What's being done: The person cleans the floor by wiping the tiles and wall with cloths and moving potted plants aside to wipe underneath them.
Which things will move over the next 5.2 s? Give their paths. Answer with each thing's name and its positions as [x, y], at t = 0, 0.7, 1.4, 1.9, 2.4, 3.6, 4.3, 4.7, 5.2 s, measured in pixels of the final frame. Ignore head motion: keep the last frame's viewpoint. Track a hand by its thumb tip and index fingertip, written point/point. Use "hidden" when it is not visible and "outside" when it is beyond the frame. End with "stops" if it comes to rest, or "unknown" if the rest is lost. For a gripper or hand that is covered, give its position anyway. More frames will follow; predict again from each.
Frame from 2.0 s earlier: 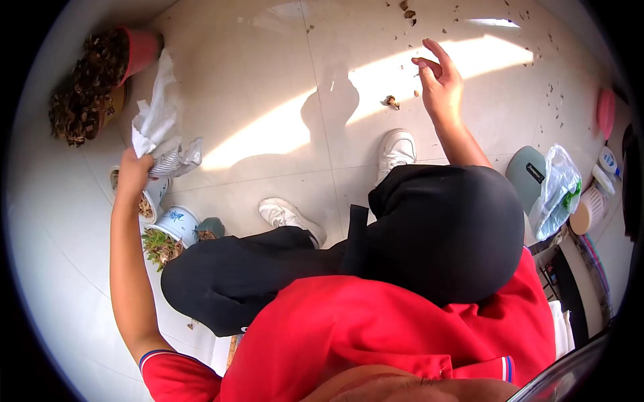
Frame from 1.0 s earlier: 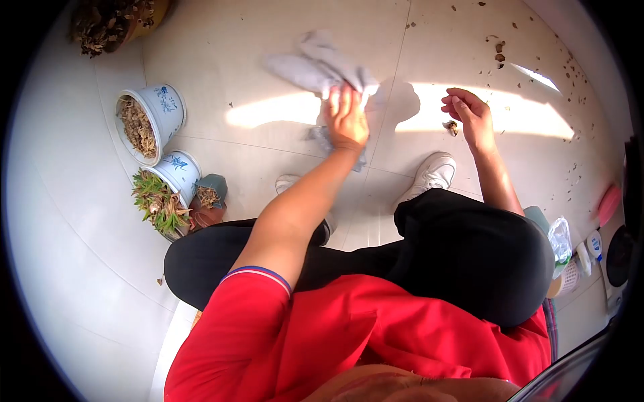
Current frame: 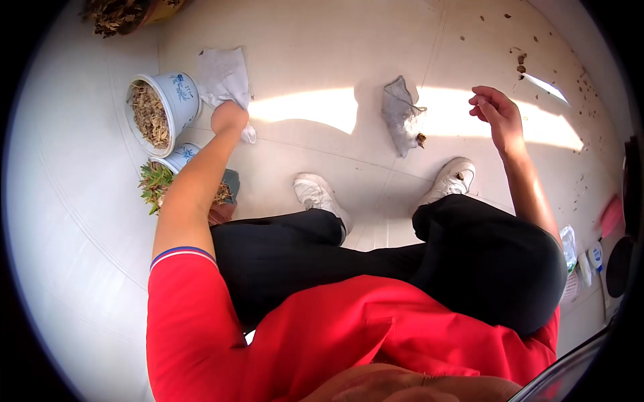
white cloth: [225, 80] [376, 81] [230, 44] [392, 18] [186, 44] outside outside outside outside
small gray cloth: [401, 115] [421, 117] [393, 68] [385, 79] [389, 63] [394, 61] [398, 59] stops
left hand: [240, 108]/[233, 109] [382, 118]/[370, 117] [228, 67]/[207, 63] [378, 24]/[374, 10] [182, 53]/[176, 53] outside outside outside outside
right hand: [480, 98]/[472, 90] [423, 117]/[424, 98] [391, 58]/[406, 53] [395, 50]/[404, 49] [395, 49]/[405, 52] [394, 50]/[404, 53] [399, 51]/[407, 54] stops

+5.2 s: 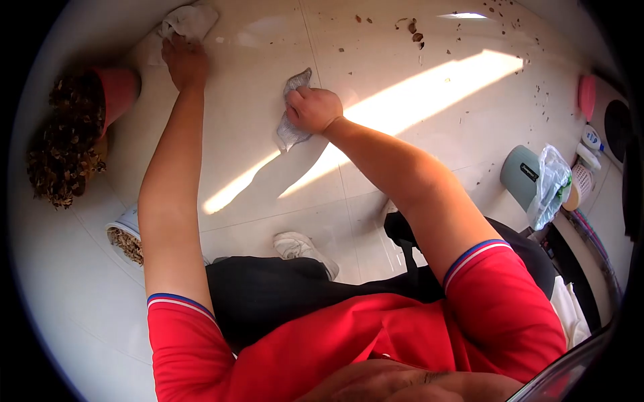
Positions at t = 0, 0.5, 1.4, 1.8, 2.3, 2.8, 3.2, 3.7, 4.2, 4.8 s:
white cloth: [189, 22] [405, 49] [386, 60] stops
small gray cloth: [292, 113] [299, 84] [277, 128] [267, 123] hidden outside outside outside outside hidden
left hand: [190, 39]/[171, 35] [368, 35]/[375, 20] [220, 136]/[196, 127] stops
right hand: [292, 106]/[296, 103] [292, 102]/[295, 88] [316, 125]/[300, 96] [292, 121]/[290, 114] unknown

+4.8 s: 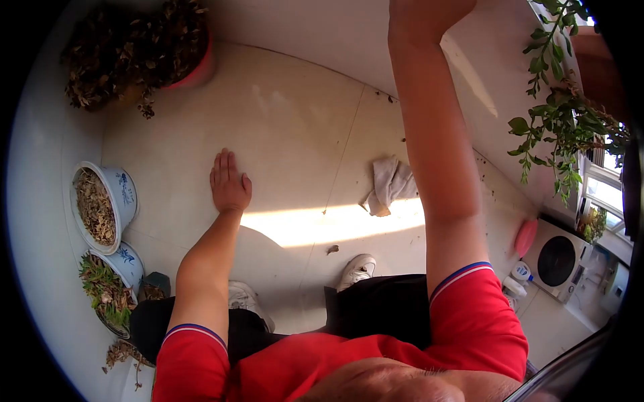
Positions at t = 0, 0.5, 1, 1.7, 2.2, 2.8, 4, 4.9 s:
white cloth: [390, 184] [390, 184] [390, 184] [390, 184] [390, 184] [390, 184] [441, 206] [423, 218]
small gray cloth: hidden hidden [405, 7] hidden hidden [329, 30] [279, 198] [279, 198]
right hand: outside outside [433, 10]/[424, 11] outside outside [340, 29]/[334, 41] [463, 219]/[455, 216] [468, 210]/[452, 194]

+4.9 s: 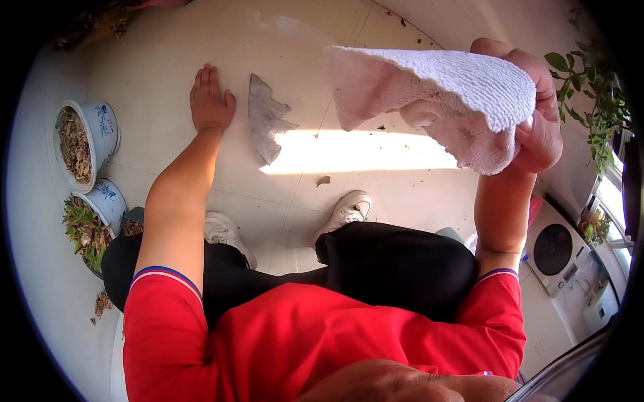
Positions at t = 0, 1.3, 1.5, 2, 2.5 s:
white cloth: [443, 98] outside [427, 6] outside hidden

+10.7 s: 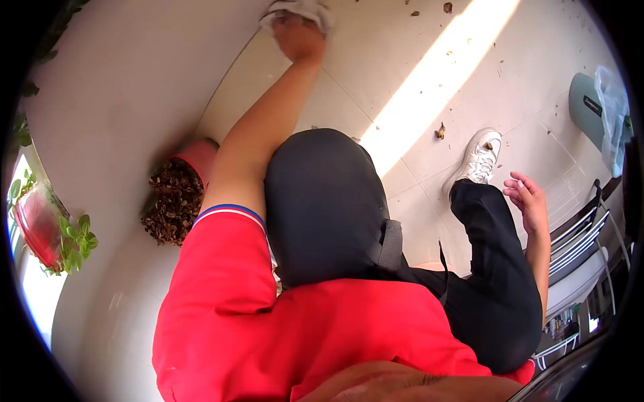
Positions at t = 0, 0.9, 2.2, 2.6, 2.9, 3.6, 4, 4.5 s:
white cloth: [297, 13] [317, 17] [258, 122] [284, 131] [272, 72] [380, 220] [265, 160] [322, 231]
small gray cloth: [341, 157] [341, 157] [341, 157] [341, 157] [356, 156] [384, 232] stops
left hand: [303, 23]/[290, 16] [300, 35]/[284, 31] [292, 244]/[281, 231] [336, 214]/[312, 210] [376, 179]/[362, 170] [409, 224]/[398, 231] [414, 228]/[397, 233] [412, 231]/[396, 234]
right hand: [520, 181]/[513, 173] [519, 193]/[511, 186] [222, 109]/[205, 92] [239, 124]/[220, 111] [263, 84]/[241, 71] [386, 215]/[377, 226] [266, 163]/[250, 160] [323, 233]/[308, 233]

